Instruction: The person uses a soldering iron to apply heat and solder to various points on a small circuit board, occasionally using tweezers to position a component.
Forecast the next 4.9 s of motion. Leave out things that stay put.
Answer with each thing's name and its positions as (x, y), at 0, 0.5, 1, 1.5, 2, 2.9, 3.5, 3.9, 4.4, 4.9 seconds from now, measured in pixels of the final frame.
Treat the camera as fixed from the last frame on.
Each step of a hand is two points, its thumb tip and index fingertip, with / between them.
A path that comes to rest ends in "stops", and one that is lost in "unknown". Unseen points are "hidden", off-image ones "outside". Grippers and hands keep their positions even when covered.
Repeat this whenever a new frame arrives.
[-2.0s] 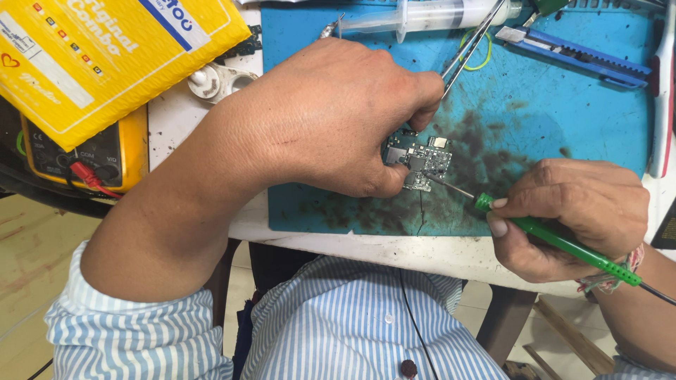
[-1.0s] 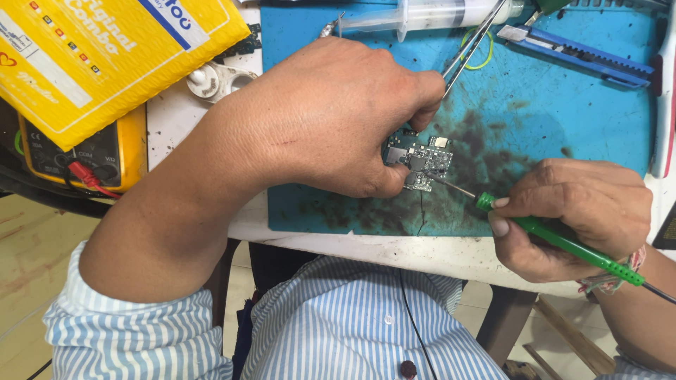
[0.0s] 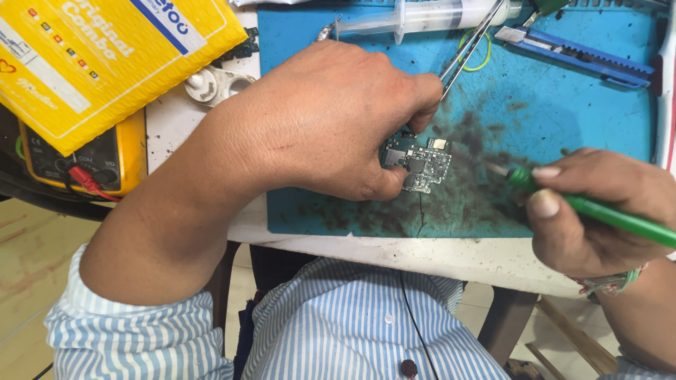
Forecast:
green soldering iron: (581, 205) (547, 228) stops
right hand: (538, 187)/(549, 174) (498, 205)/(514, 198) (494, 204)/(509, 199) stops

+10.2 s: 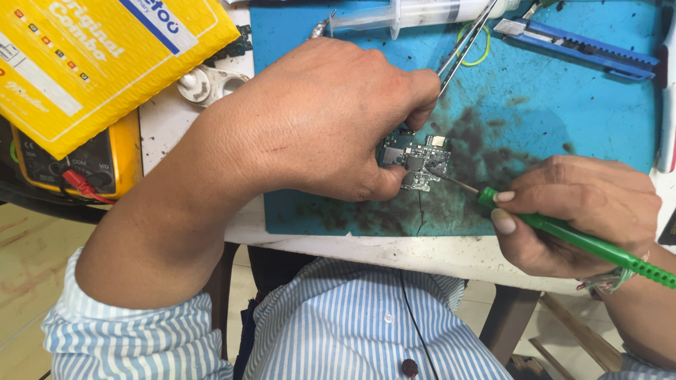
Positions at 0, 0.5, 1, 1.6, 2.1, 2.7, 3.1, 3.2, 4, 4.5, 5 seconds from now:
green soldering iron: (552, 226) (549, 226) (549, 225) (550, 224) (549, 226) (549, 225) (546, 228) (546, 228) (545, 228) (570, 229) (609, 166)
right hand: (494, 203)/(511, 195) (492, 201)/(512, 193) (491, 204)/(510, 195) (491, 204)/(511, 194) (490, 204)/(509, 194) (491, 202)/(512, 193) (489, 205)/(506, 196) (489, 205)/(505, 197) (489, 204)/(505, 196) (516, 198)/(533, 189) (579, 150)/(591, 140)

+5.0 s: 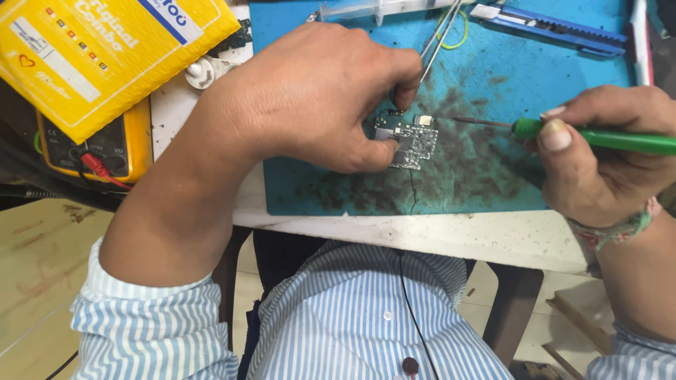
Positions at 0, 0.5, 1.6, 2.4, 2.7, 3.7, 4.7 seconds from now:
green soldering iron: (586, 137) (565, 138) (536, 187) stops
metal tweezers: (439, 37) (451, 15) (426, 66) stops
small circuit board: (406, 140) (390, 148) (395, 144) stops
left hand: (386, 149)/(393, 98) (400, 99)/(400, 78) (374, 155)/(381, 106) stops
right hand: (557, 124)/(568, 115) (525, 118)/(533, 115) (493, 176)/(504, 168) stops

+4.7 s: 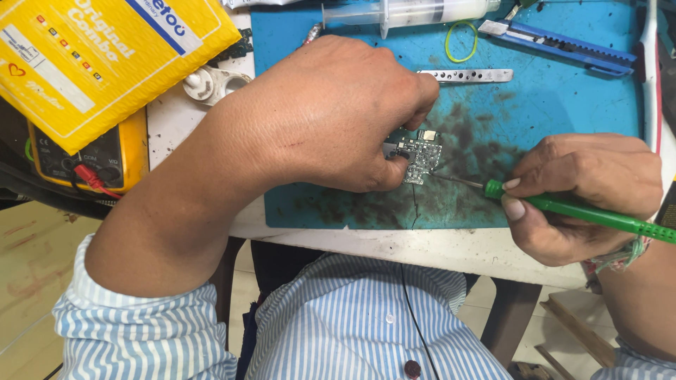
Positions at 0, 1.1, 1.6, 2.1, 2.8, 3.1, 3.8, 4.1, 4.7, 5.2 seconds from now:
green soldering iron: (560, 207) (566, 197) (566, 197) (565, 199) (567, 195) (567, 195) (547, 212) (540, 208) stops
right hand: (512, 187)/(524, 183) (521, 181)/(533, 172) (521, 181)/(531, 170) (520, 182)/(530, 172) (521, 179)/(536, 167) (524, 178)/(538, 167) (495, 191)/(512, 181) (491, 191)/(506, 181) stops

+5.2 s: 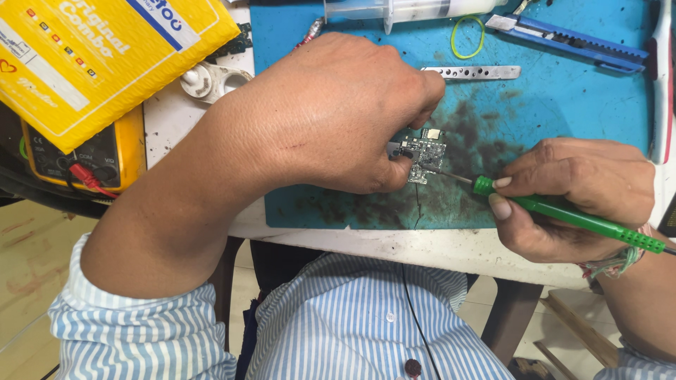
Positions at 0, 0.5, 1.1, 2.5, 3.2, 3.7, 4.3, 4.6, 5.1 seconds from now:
green soldering iron: (544, 208) (544, 209) (542, 210) (554, 222) (537, 221) (539, 218) stops
right hand: (493, 191)/(509, 182) (492, 191)/(508, 181) (493, 191)/(506, 181) (511, 196)/(519, 189) (495, 194)/(505, 188) stops

